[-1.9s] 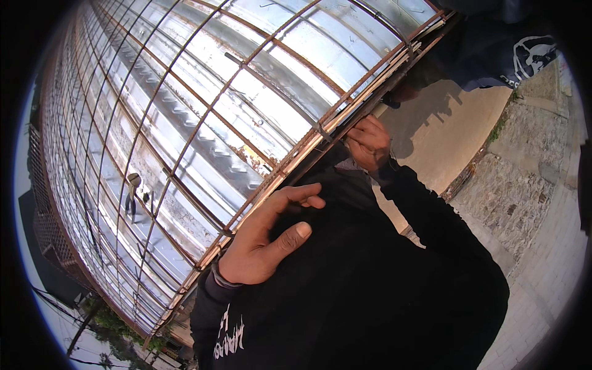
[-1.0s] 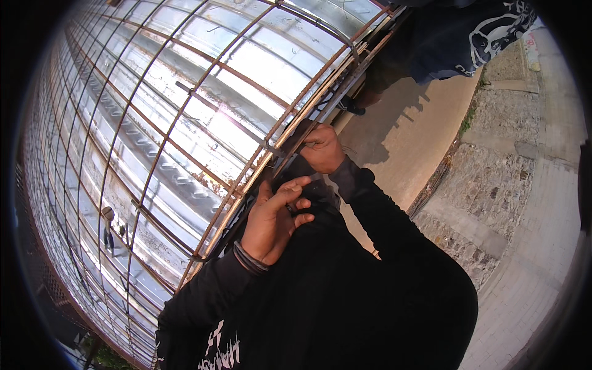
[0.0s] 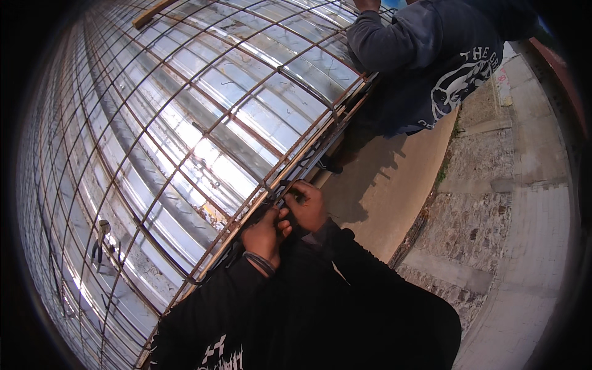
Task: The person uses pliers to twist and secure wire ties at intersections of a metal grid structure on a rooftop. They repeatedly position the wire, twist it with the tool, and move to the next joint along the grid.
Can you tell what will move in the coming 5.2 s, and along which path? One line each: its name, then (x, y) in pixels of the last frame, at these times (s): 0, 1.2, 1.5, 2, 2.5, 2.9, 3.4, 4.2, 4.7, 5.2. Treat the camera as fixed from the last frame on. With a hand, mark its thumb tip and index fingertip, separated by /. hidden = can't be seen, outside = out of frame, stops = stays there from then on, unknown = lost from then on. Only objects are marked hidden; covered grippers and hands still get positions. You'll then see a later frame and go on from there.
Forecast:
blue-handled end-cutting pliers: (100, 241) (100, 241) (100, 241) (100, 241) (100, 241) (100, 241) (100, 241) (100, 241) (93, 237) (214, 198)
thin tie wire: (282, 201) (295, 251) (297, 251) (284, 275) (354, 226) (352, 231) (283, 201) (289, 198) (280, 200) (283, 203)
left hand: (276, 208)/(280, 209) (277, 212)/(275, 220) (283, 225)/(267, 219) (278, 222)/(285, 224) (352, 213)/(341, 209) (352, 207)/(351, 215) (375, 250)/(364, 221) (102, 233)/(87, 215) (94, 237)/(93, 234) (184, 165)/(233, 186)
right hand: (287, 196)/(285, 188) (274, 209)/(278, 210) (273, 207)/(280, 209) (283, 208)/(283, 203) (274, 218)/(267, 222) (288, 194)/(279, 207) (290, 191)/(290, 207) (291, 201)/(290, 197) (288, 196)/(285, 206) (273, 257)/(247, 231)

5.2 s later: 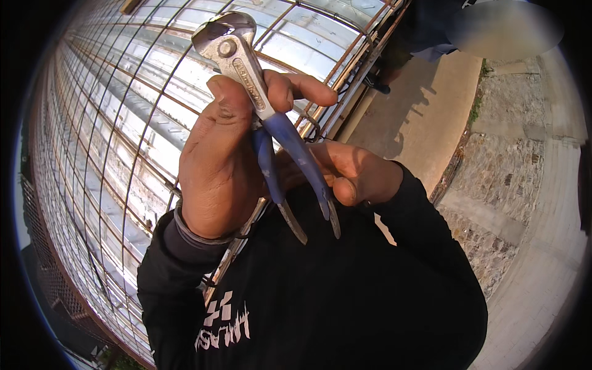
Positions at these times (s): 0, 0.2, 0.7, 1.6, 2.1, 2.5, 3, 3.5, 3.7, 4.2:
blue-handled end-cutting pliers: (262, 109) (378, 135) (392, 144) (362, 158) (363, 151) (366, 150) (363, 152) (359, 173) (363, 167) (366, 151)
thin tie wire: (328, 139) (329, 140) (333, 144) (333, 141) (325, 137) (327, 135) (345, 211) (358, 207) (361, 193) (378, 211)
left hand: (217, 83)/(280, 105) (367, 133)/(373, 138) (354, 145)/(352, 147) (385, 165)/(377, 182) (386, 169)/(379, 184) (380, 173)/(380, 186) (374, 167)/(370, 183) (350, 145)/(359, 156) (353, 146)/(357, 155) (361, 142)/(379, 163)
right hand: (335, 188)/(298, 164) (363, 198)/(347, 198) (393, 167)/(377, 155) (373, 178)/(361, 163) (393, 177)/(365, 164) (391, 172)/(364, 151) (373, 177)/(360, 162) (369, 201)/(358, 190) (369, 192)/(368, 169) (390, 171)/(382, 142)

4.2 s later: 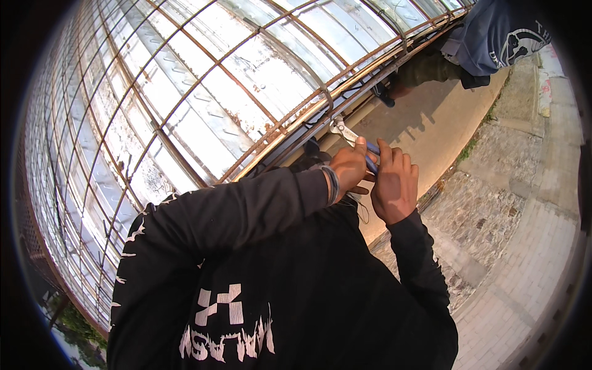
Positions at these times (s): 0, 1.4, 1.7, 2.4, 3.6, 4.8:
blue-handled end-cutting pliers: (364, 147) (361, 159) (357, 156) (353, 160) (352, 153) (343, 163)
thin tie wire: (362, 210) (402, 161) (362, 140) (330, 124) (329, 120) (328, 138)
left hand: (363, 137)/(374, 163) (350, 127)/(354, 143) (356, 138)/(354, 149) (354, 140)/(355, 149) (333, 150)/(342, 155) (343, 145)/(344, 158)
right hand: (383, 174)/(384, 143) (360, 185)/(359, 170) (369, 197)/(356, 178) (363, 198)/(349, 173) (350, 185)/(353, 180) (332, 182)/(335, 175)

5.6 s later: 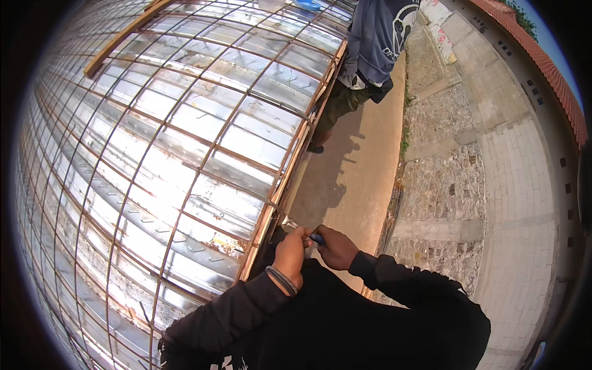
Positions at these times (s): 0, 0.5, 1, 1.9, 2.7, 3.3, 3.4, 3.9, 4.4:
blue-handled end-cutting pliers: (309, 236) (308, 229) (302, 227) (306, 229) (328, 223) (175, 176) (168, 177) (173, 187) (164, 188)
thin tie wire: hidden hidden hidden hidden (351, 217) (278, 218) (261, 217) (163, 212) (169, 254)
left hand: (306, 227)/(314, 235) (299, 224)/(308, 232) (313, 241)/(301, 232) (326, 242)/(308, 223) (337, 263)/(338, 253) (163, 168)/(179, 166) (163, 173)/(171, 174) (144, 190)/(172, 209) (122, 214)/(140, 234)
right hand: (323, 247)/(319, 235) (301, 249)/(296, 249) (296, 240)/(304, 219) (317, 252)/(310, 243) (331, 249)/(318, 239) (211, 184)/(206, 162) (201, 193)/(200, 171) (197, 194)/(193, 183) (189, 179)/(177, 170)

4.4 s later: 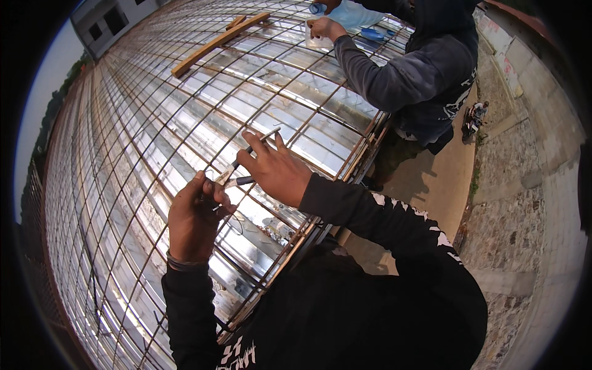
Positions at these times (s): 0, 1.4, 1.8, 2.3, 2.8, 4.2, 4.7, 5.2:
blue-handled end-cutting pliers: (237, 170) (276, 112) (269, 120) (256, 105) (261, 109) hidden hidden (259, 103)
left hand: (199, 172)/(209, 191) (247, 265)/(222, 262) (244, 264)/(233, 273) (241, 266)/(242, 267) (234, 262)/(233, 262) (206, 229)/(205, 226) (209, 241)/(208, 238) (229, 266)/(233, 264)
right hand: (259, 168)/(251, 159) (283, 120)/(281, 115) (275, 125)/(276, 123) (261, 115)/(260, 111) (272, 115)/(254, 112) (231, 171)/(237, 167) (238, 143)/(244, 140) (271, 107)/(268, 99)

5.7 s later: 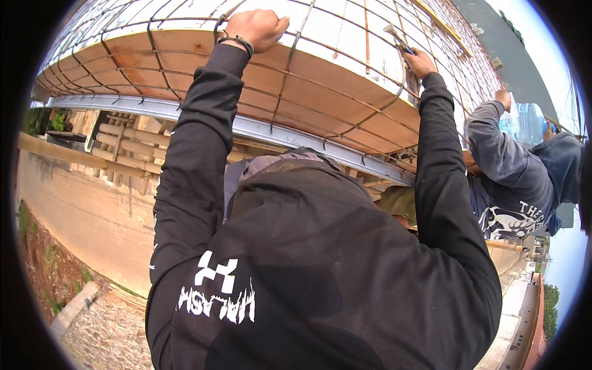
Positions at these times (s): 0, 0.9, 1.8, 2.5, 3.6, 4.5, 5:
blue-handled end-cutting pliers: (404, 46) (402, 43) (410, 43) (413, 45) (414, 46) (438, 39) (399, 172)
left hand: (286, 19)/(264, 29) (285, 25)/(269, 33) (299, 22)/(282, 29) (301, 23)/(284, 33) (300, 23)/(285, 33) (275, 28)/(258, 40) (265, 28)/(242, 44)
right hand: (401, 52)/(404, 53) (402, 52)/(403, 47) (408, 51)/(411, 43) (410, 53)/(415, 46) (412, 53)/(416, 47) (429, 37)/(433, 48) (393, 168)/(391, 172)

